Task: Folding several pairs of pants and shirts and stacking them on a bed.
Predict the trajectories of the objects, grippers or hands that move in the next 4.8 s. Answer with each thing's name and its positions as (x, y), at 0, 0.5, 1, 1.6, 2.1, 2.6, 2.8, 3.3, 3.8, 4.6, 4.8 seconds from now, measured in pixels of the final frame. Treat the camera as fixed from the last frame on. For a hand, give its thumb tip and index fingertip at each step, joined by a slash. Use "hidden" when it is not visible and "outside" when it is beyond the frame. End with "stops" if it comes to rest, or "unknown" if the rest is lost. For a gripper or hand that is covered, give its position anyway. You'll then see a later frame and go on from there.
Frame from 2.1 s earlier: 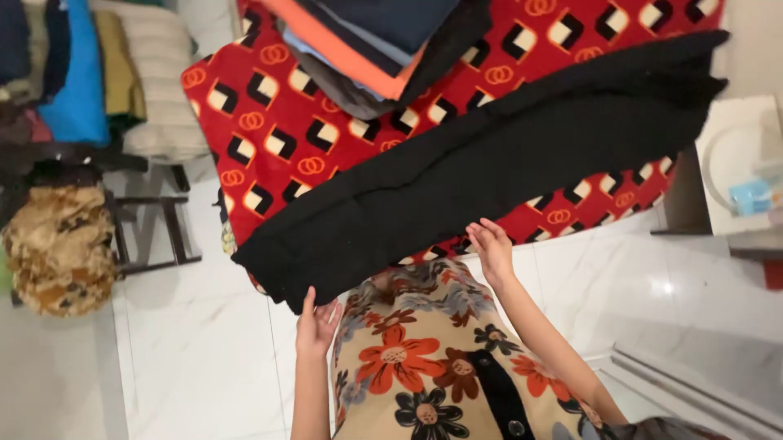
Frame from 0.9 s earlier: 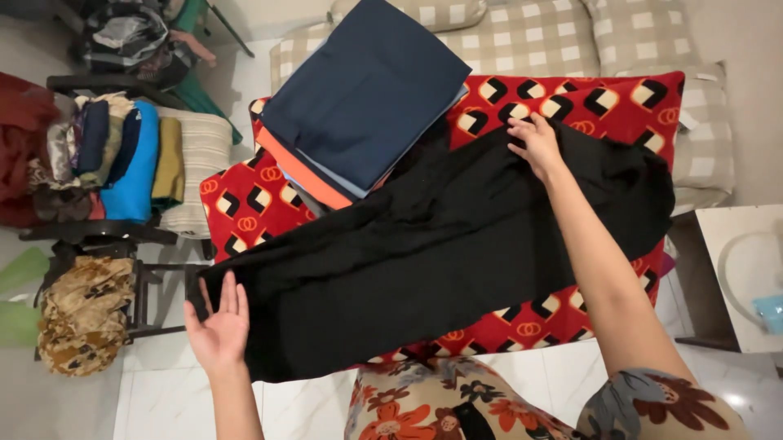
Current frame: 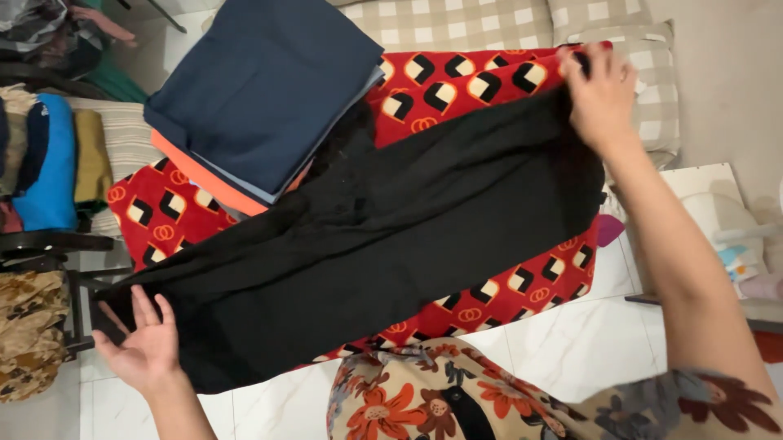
black pants: (373, 238) (370, 236) (373, 237) (376, 235) (411, 219) (413, 231) (410, 234) (417, 235) (370, 265) stops
left hand: (88, 331)/(97, 299) (85, 343)/(92, 311) (87, 350)/(94, 316) (87, 363)/(106, 343) (120, 347)/(104, 358) (186, 376)/(194, 362) (236, 351)/(243, 344) (273, 330)/(273, 332) (287, 285)/(301, 282) (294, 262)/(295, 255) (289, 260)/(291, 254)
right hand: (584, 94)/(566, 56) (532, 108)/(559, 77) (464, 185)/(470, 151) (564, 92)/(593, 70) unknown

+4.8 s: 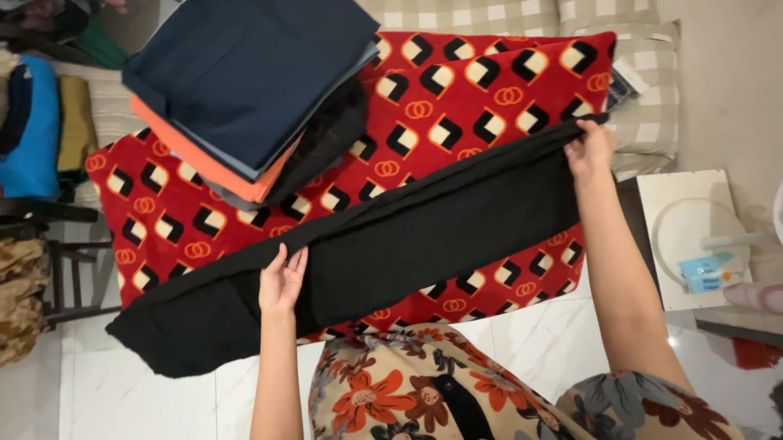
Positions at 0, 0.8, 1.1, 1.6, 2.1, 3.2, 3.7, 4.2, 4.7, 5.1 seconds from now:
black pants: (367, 254) (403, 236) (381, 247) (393, 250) (392, 254) (269, 310) (214, 317) (249, 282) (247, 291) (243, 309)
left hand: (283, 245)/(285, 239) (283, 253)/(279, 255) (283, 256)/(248, 248) (278, 230)/(270, 231) (278, 238)/(269, 231) (273, 306)/(276, 275) (101, 324)/(109, 307) (140, 317)/(125, 298) (139, 319)/(140, 314) (135, 338)/(106, 298)
right hand: (577, 119)/(586, 118) (589, 138)/(602, 127) (575, 145)/(580, 136) (582, 190)/(602, 177) (587, 206)/(586, 192) (294, 371)/(289, 342) (272, 351)/(270, 318) (353, 262)/(375, 245) (333, 239)/(357, 224) (329, 277)/(339, 258)

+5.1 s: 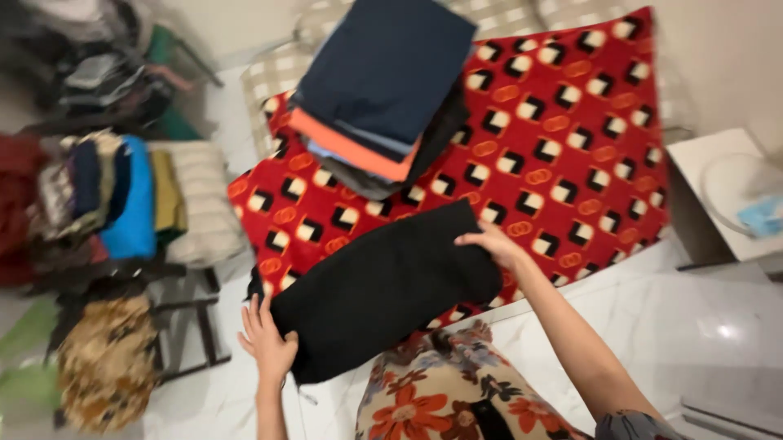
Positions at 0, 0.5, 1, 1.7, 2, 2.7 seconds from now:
black pants: (385, 287) (427, 320) (781, 140) (579, 120) (571, 120) (569, 129)
left hand: (290, 335)/(265, 296) (337, 325)/(343, 293) (575, 79)/(614, 53) (585, 181)/(561, 179) (586, 189)/(573, 190) (594, 215)/(576, 213)
right hand: (458, 242)/(456, 229) (526, 303)/(516, 298) outside (661, 154)/(662, 139) (637, 170)/(640, 168) (649, 187)/(637, 186)

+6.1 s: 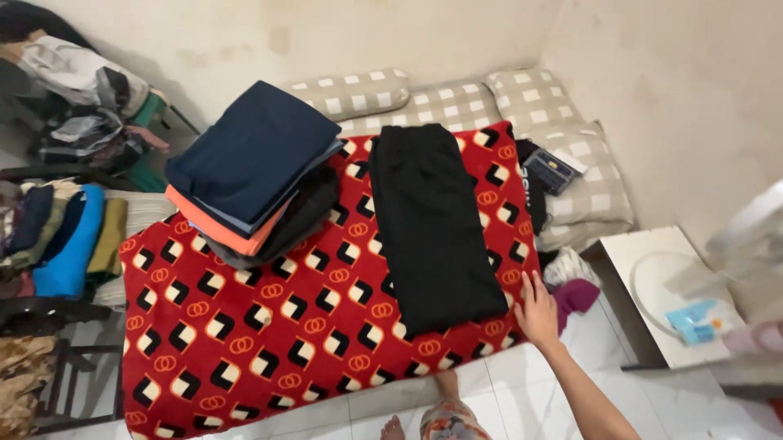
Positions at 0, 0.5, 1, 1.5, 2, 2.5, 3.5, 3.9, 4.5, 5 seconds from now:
black pants: (434, 229) (434, 229) (434, 229) (441, 233) (473, 282) (456, 262) (470, 292) (458, 209) (425, 214) (426, 218)
right hand: (516, 304)/(526, 270) (508, 257)/(507, 232) (507, 274)/(481, 244) (489, 250)/(472, 234) (518, 270)/(512, 267) (490, 242)/(485, 232) (502, 276)/(503, 264) (492, 197)/(494, 164) (512, 305)/(500, 284) (480, 265)/(480, 255)

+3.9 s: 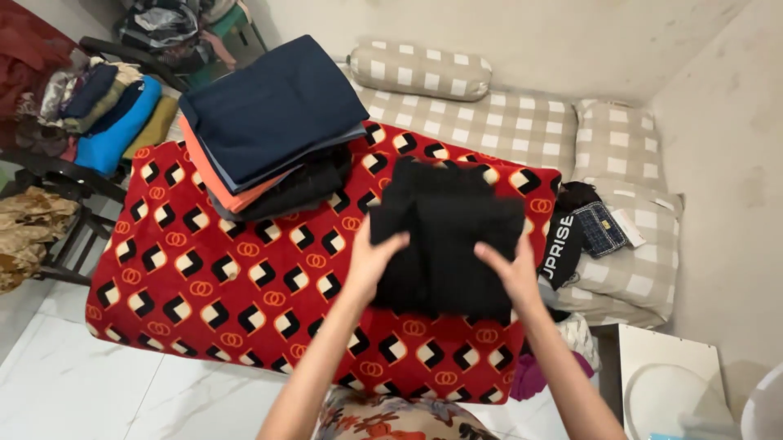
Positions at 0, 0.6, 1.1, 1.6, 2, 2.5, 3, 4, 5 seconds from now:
black pants: (445, 242) (423, 227) (421, 232) (421, 243) (410, 241) (411, 250) (408, 262) (408, 274) (419, 249)
left hand: (406, 238)/(395, 212) (355, 346)/(370, 331) (378, 297)/(382, 288) (360, 351)/(367, 339) (347, 344)/(354, 333) (345, 362)/(333, 373) (346, 381)/(346, 372) (352, 334)/(348, 326) (358, 367)/(345, 358)
right hand: (477, 249)/(499, 214) (464, 358)/(461, 332) (449, 305)/(457, 294) (438, 350)/(455, 331) (436, 352)/(440, 345) (438, 371)/(444, 360) (416, 408)/(426, 371) (350, 190)/(362, 179) (407, 284)/(411, 246)

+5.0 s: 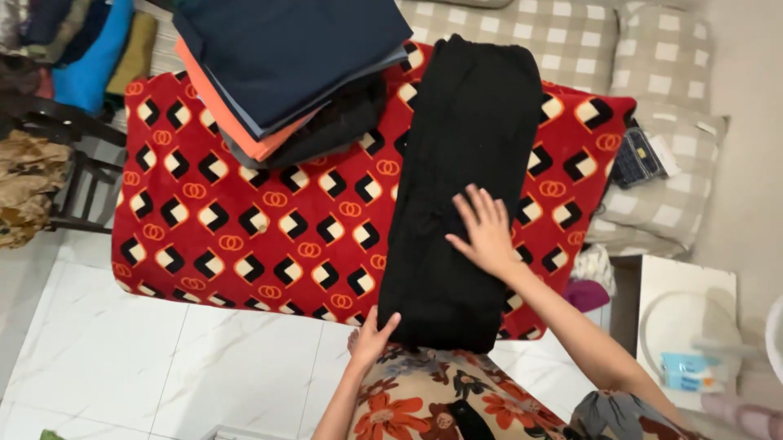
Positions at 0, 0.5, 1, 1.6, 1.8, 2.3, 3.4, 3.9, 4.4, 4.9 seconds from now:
black pants: (459, 196) (457, 191) (456, 187) (457, 190) (458, 194) (446, 214) (433, 250) (455, 179) (453, 163) (461, 163)
left hand: (396, 315)/(380, 306) (400, 292)/(384, 271) (354, 296)/(365, 260) (384, 263)/(384, 241) (403, 258)/(401, 251) (375, 298)/(385, 288) (352, 371)/(378, 344) (407, 186)/(408, 184) (403, 160)/(387, 165) (449, 220)/(435, 187)
right hand: (449, 234)/(456, 195) (459, 187)/(469, 148) (510, 274)/(486, 245) (500, 278)/(506, 256) (497, 268)/(494, 260) (491, 320)/(487, 313) (472, 410)/(473, 391) (494, 218)/(516, 204) (491, 184)/(522, 172) (449, 207)/(460, 177)

